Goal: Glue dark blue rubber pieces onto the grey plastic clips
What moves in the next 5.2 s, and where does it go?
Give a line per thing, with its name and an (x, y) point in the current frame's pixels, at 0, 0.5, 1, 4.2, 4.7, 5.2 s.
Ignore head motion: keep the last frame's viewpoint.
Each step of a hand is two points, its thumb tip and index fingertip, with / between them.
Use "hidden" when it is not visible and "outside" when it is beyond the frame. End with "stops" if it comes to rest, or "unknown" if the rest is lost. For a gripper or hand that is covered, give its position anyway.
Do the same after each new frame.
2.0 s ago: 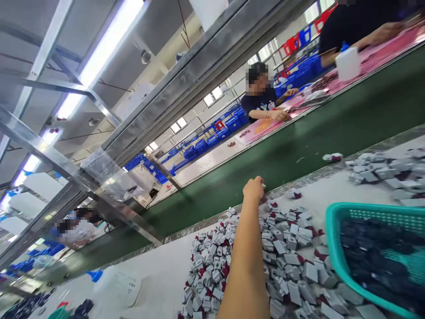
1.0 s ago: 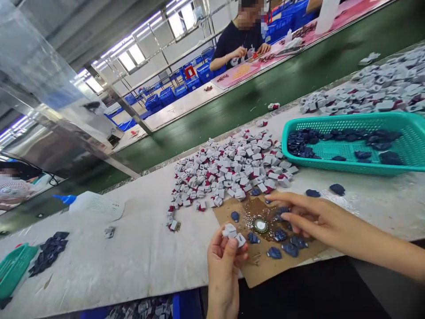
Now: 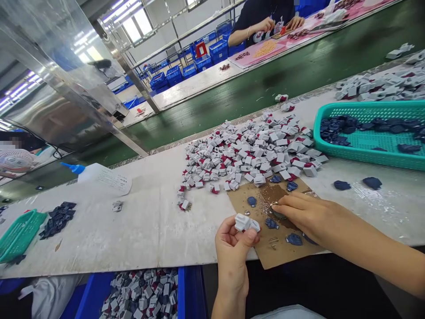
grey plastic clip: (247, 223) (258, 238) (264, 238) hidden hidden hidden
dark blue rubber piece: (279, 214) (273, 227) (278, 236) hidden hidden hidden
dark blue rubber piece: hidden hidden hidden (303, 207) (289, 206) (276, 205)
left hand: (258, 227)/(245, 217) (278, 245)/(253, 232) (284, 247)/(260, 236) (245, 218)/(234, 212) (248, 219)/(239, 215) (255, 221)/(234, 205)
right hand: (290, 211)/(274, 212) (275, 232)/(269, 222) (278, 242)/(278, 244) (300, 211)/(288, 209) unknown

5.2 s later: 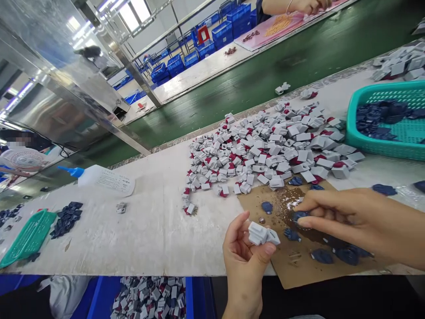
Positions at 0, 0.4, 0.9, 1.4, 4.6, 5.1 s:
grey plastic clip: (263, 235) (279, 237) (287, 238) (295, 242) hidden hidden
dark blue rubber piece: (300, 217) (301, 227) (302, 230) hidden hidden hidden
grey plastic clip: (283, 89) (283, 89) (283, 89) (283, 89) (283, 89) (193, 101)
left hand: (277, 241)/(248, 215) (296, 245)/(267, 225) (306, 247)/(279, 232) (280, 233)/(294, 239) (173, 158)/(164, 149) (188, 113)/(184, 117)
right hand: (296, 220)/(304, 224) (295, 221)/(306, 237) (293, 242)/(306, 248) (287, 167)/(260, 199) unknown

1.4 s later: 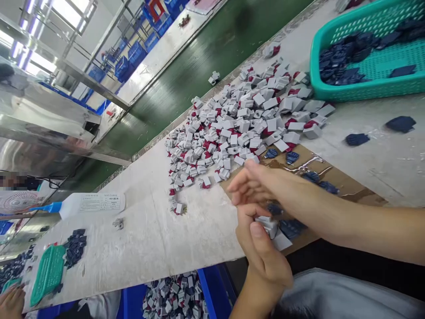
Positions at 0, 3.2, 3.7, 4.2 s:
grey plastic clip: (214, 78) (214, 78) (141, 99) (175, 212)
left hand: (249, 222)/(270, 220) (143, 168)/(132, 161) (150, 113)/(149, 118) (177, 200)/(179, 199)

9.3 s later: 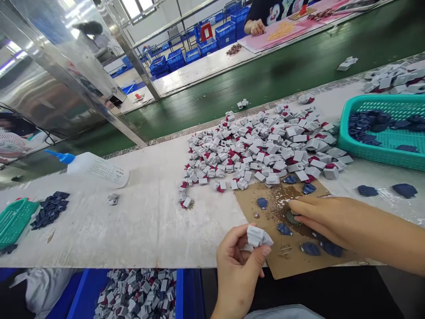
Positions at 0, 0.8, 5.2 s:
grey plastic clip: (258, 237) (280, 239) hidden
grey plastic clip: (243, 104) (243, 104) (246, 232)
left hand: (271, 241)/(258, 228) (298, 247)/(272, 238) (257, 239)/(230, 210)

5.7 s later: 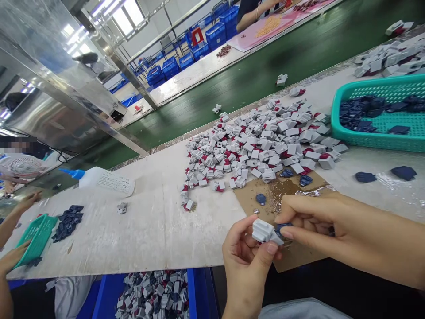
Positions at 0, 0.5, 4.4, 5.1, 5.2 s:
grey plastic clip: (216, 108) (216, 108) (246, 228) (248, 247) (248, 248)
dark blue rubber piece: hidden hidden (305, 207) (302, 224) (301, 225)
left hand: (277, 239)/(255, 218) (273, 242)/(278, 230) (256, 225)/(243, 205) (266, 247)/(253, 236) (267, 248)/(253, 237)
right hand: (275, 236)/(288, 240) (274, 239)/(287, 252) (306, 215)/(289, 205) unknown

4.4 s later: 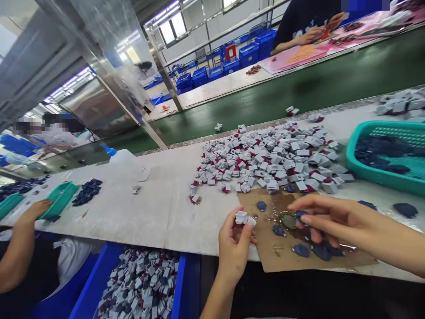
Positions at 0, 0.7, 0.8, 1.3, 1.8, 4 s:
grey plastic clip: (245, 219) (250, 234) (250, 235) (266, 247) (280, 262) hidden
dark blue rubber piece: (301, 215) (295, 227) (295, 228) (290, 237) (291, 253) hidden
grey plastic clip: (218, 128) (218, 128) (218, 128) (218, 128) (218, 128) (172, 135)
left hand: (255, 220)/(245, 206) (260, 237)/(249, 231) (260, 238)/(249, 231) (279, 257)/(261, 239) (292, 273)/(279, 254) (182, 126)/(179, 127)

